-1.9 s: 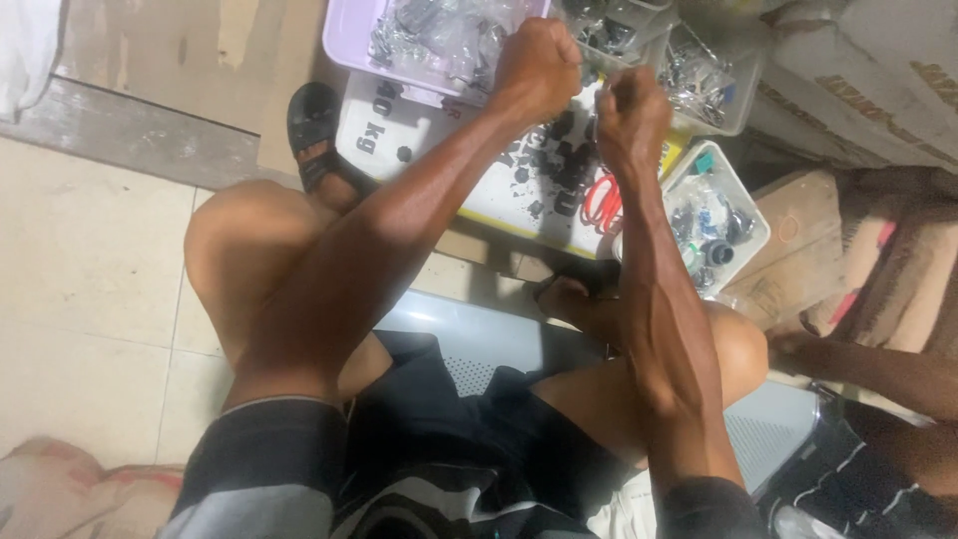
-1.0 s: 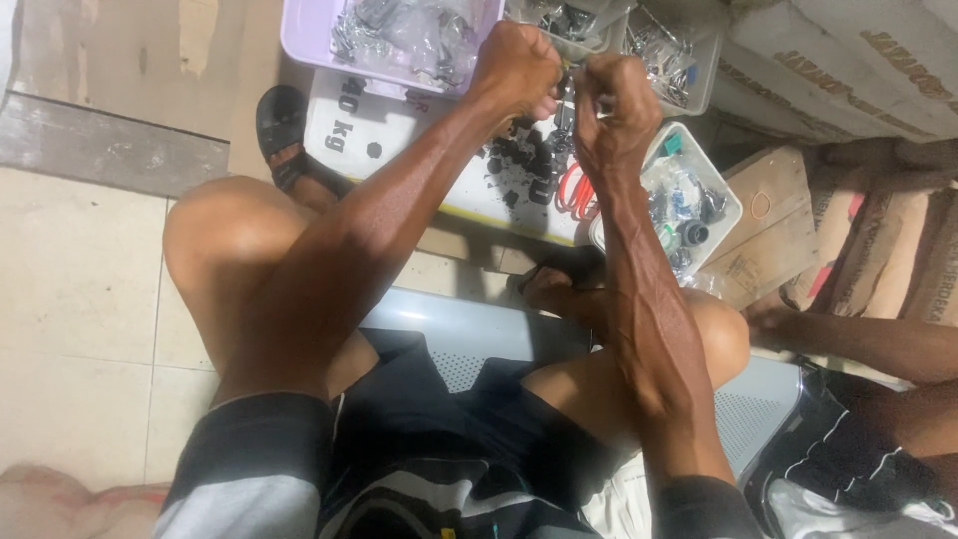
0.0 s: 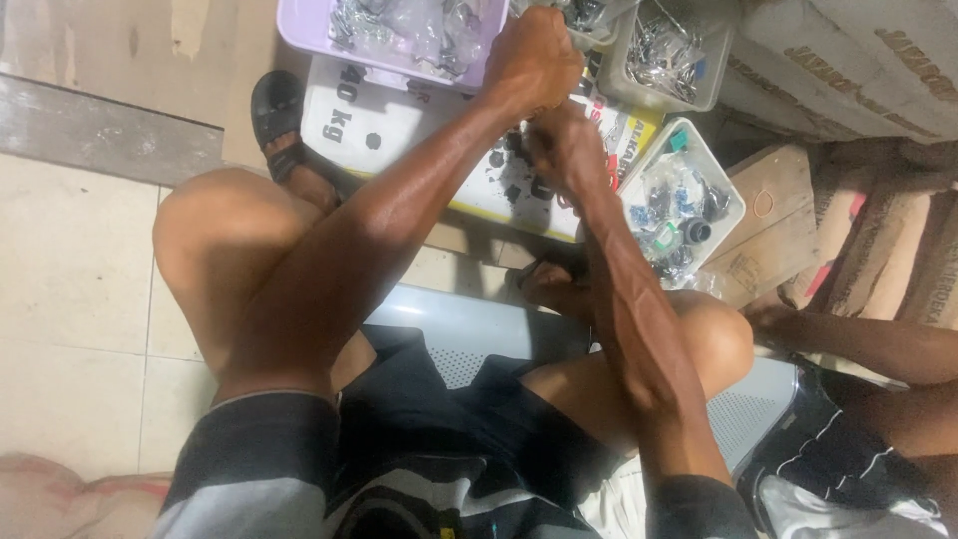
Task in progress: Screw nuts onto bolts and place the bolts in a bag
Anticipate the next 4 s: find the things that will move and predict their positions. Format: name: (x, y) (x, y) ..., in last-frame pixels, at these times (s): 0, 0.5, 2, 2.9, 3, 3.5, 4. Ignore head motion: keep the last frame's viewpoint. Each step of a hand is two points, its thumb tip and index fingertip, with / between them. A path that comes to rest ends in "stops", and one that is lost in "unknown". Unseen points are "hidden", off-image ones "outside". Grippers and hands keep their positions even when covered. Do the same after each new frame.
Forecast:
left hand: (554, 65)/(563, 67) (538, 62)/(564, 70) (567, 38)/(575, 45) (562, 41)/(577, 66) (555, 38)/(562, 56) (556, 58)/(563, 65) (555, 70)/(559, 82)
right hand: (555, 136)/(536, 147) (545, 120)/(539, 120) (604, 80)/(611, 77) (616, 118)/(605, 116) (599, 146)/(598, 143) (553, 97)/(547, 120) (566, 81)/(571, 82)

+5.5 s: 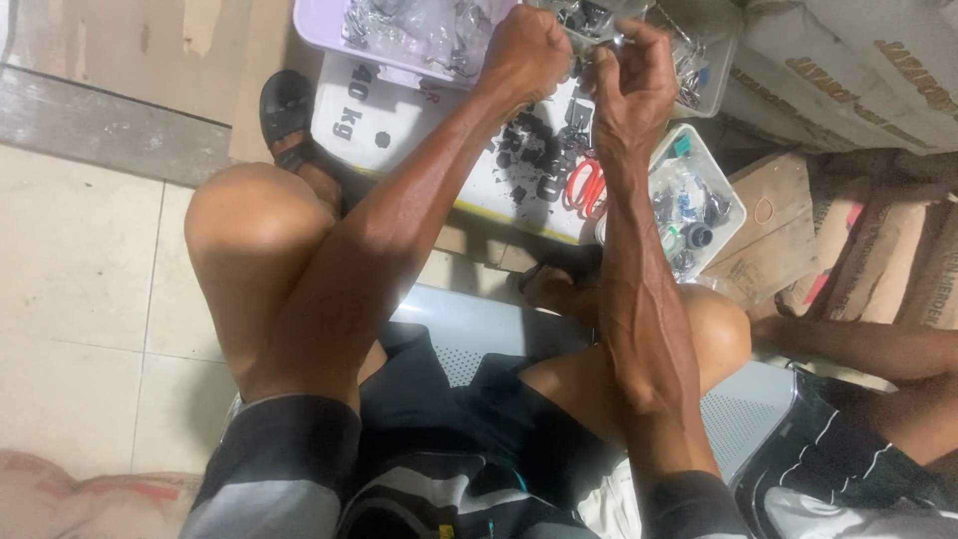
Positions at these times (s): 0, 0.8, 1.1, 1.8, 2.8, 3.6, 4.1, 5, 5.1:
thin silver bolt: (590, 42) (570, 55) (584, 60) hidden hidden hidden hidden hidden hidden
thin silver bolt: hidden hidden hidden hidden hidden hidden (581, 26) (573, 45) (579, 45)
left hand: (548, 65)/(562, 65) (552, 72)/(564, 59) (565, 71)/(577, 67) (570, 64)/(582, 81) (567, 33)/(574, 52) (548, 49)/(556, 57) (544, 42)/(557, 50) (567, 27)/(570, 52) (571, 41)/(579, 51)
right hand: (610, 44)/(618, 26) (591, 57)/(585, 61) (596, 70)/(589, 67) (616, 106)/(603, 108) (555, 91)/(555, 92) (553, 90)/(552, 86) (607, 37)/(618, 14) (581, 58)/(577, 32) (587, 50)/(578, 41)

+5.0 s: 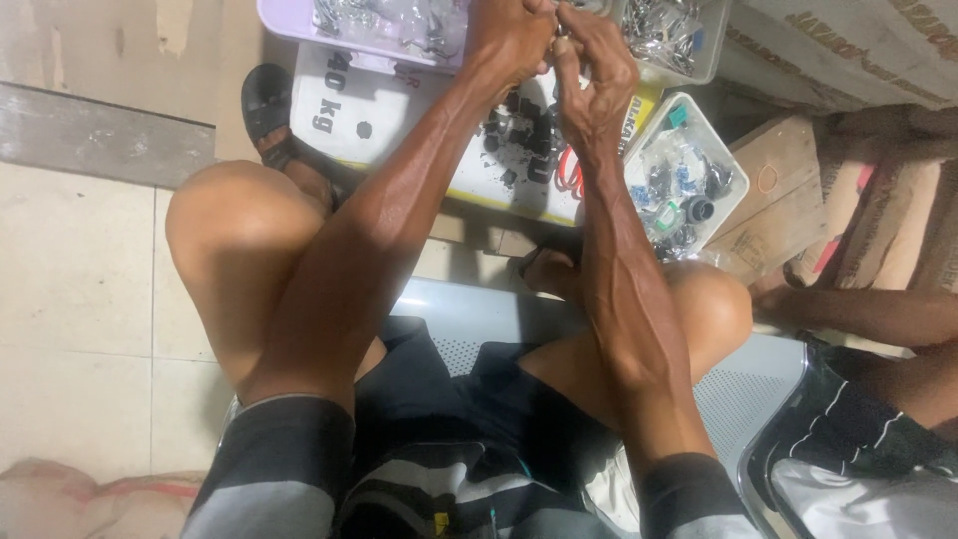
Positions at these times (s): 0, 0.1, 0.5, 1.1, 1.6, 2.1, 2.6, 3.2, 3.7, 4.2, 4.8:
thin silver bolt: hidden hidden hidden hidden hidden hidden (560, 10) (558, 19) (561, 38) hidden hidden
left hand: (552, 7)/(556, 33) (557, 22)/(566, 31) (539, 11)/(540, 31) (545, 9)/(542, 24) (536, 39)/(540, 41) (534, 17)/(543, 21) outside/(547, 3) outside (549, 42)/(561, 52) outside/(535, 25) (530, 60)/(537, 58)
right hand: (567, 39)/(561, 11) (573, 31)/(563, 22) (559, 85)/(559, 98) (539, 82)/(536, 90) (556, 42)/(549, 47) (538, 123)/(525, 122) (578, 40)/(575, 29) (578, 39)/(570, 36) (566, 55)/(562, 58) (508, 90)/(504, 101) (641, 92)/(640, 97)

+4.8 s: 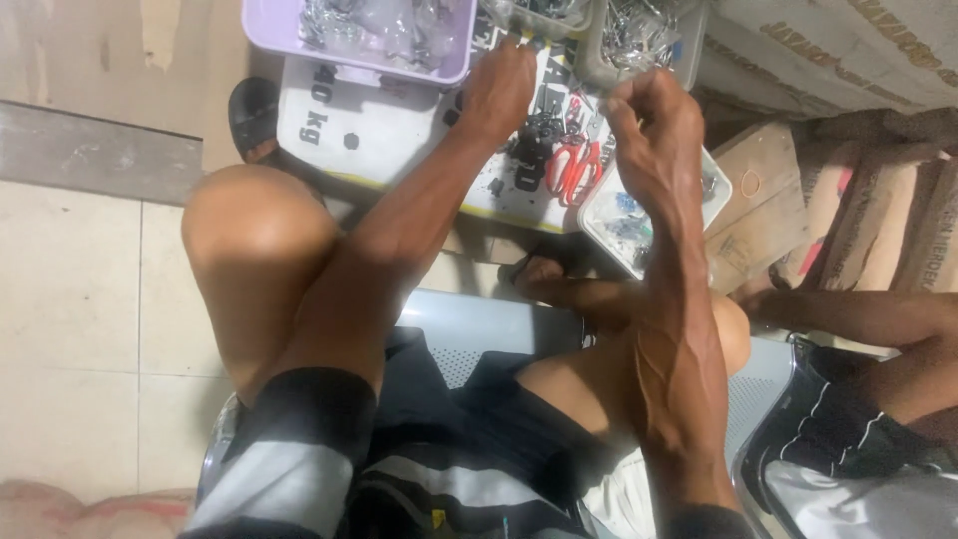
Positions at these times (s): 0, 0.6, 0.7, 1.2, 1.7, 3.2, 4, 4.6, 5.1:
thin silver bolt: hidden hidden hidden (596, 77) (586, 78) hidden hidden (614, 78) (595, 99)
small black nut: hidden hidden hidden hidden hidden hidden hidden (637, 79) (604, 104)
left hand: (514, 71)/(521, 69) (519, 58)/(529, 37) (537, 60)/(551, 81) (584, 66)/(588, 62) (569, 73)/(582, 74) (547, 99)/(550, 95) (541, 100)/(546, 85) (600, 79)/(586, 104) (578, 97)/(575, 128)
right hand: (620, 100)/(620, 105) (676, 127)/(676, 132) (680, 118)/(675, 109) (652, 103)/(639, 111) (619, 99)/(609, 109) (531, 120)/(527, 111) (499, 96)/(496, 107) (639, 83)/(635, 66) (611, 107)/(610, 109)

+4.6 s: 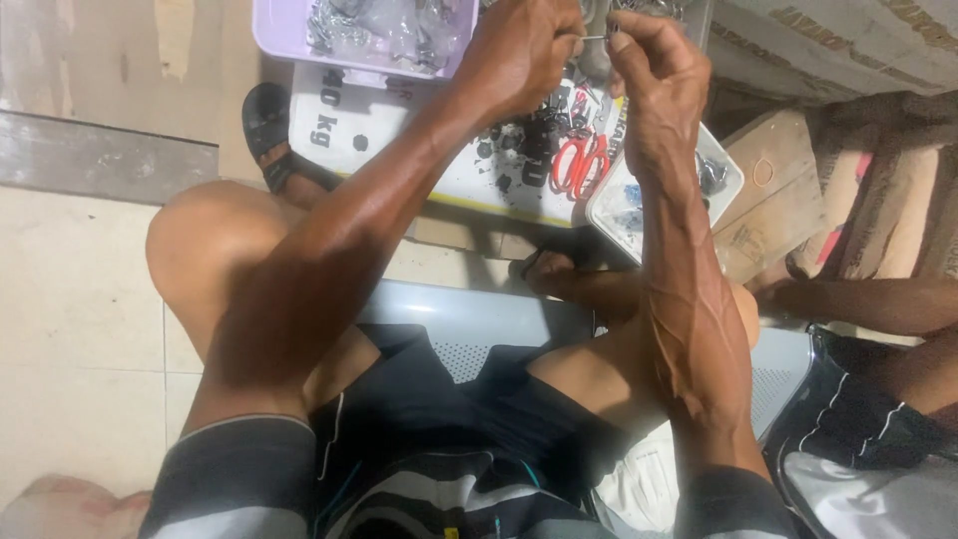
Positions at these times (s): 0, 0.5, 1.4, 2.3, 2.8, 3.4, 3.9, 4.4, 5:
thin silver bolt: (593, 37) (576, 62) (565, 60) hidden hidden hidden hidden hidden hidden
small black nut: (614, 34) (585, 66) (591, 66) hidden hidden hidden hidden hidden hidden
left hand: (581, 41)/(566, 67) (561, 62)/(558, 93) (589, 67)/(575, 63) (517, 83)/(528, 80) (501, 161)/(512, 160) (507, 132)/(531, 130) (530, 126)/(523, 137) (532, 116)/(538, 127) (582, 85)/(586, 85)
right hand: (615, 38)/(612, 23) (592, 69)/(591, 71) (600, 68)/(584, 71) (604, 66)/(607, 72) (609, 68)/(604, 74) (609, 74)/(604, 72) (620, 68)/(613, 70) (618, 68)/(610, 70) (634, 50)/(632, 52)

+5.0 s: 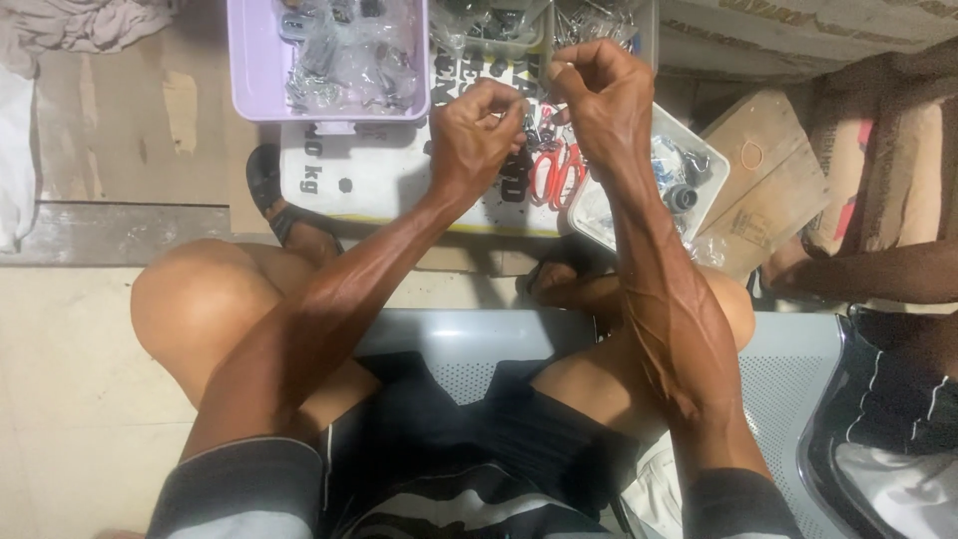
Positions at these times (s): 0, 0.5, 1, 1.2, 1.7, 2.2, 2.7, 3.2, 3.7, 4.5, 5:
thin silver bolt: (509, 112) (522, 86) (500, 70) (501, 72) (509, 87) (499, 107) hidden hidden hidden hidden hidden
left hand: (520, 103)/(524, 102) (526, 91)/(524, 86) (487, 72)/(486, 64) (489, 73)/(489, 66) (503, 86)/(510, 87) (492, 106)/(500, 104) (482, 172)/(483, 181) (482, 162)/(489, 168) (486, 161)/(488, 167) (490, 126)/(498, 124) (479, 142)/(489, 145)
right hand: (557, 65)/(556, 67) (543, 77)/(544, 62) (527, 82)/(523, 88) (528, 83)/(522, 91) (526, 91)/(517, 98) (509, 102)/(516, 106) (518, 117)/(521, 120) (561, 137)/(551, 132) (553, 121)/(551, 99) (540, 121)/(532, 127) (539, 120)/(533, 122)

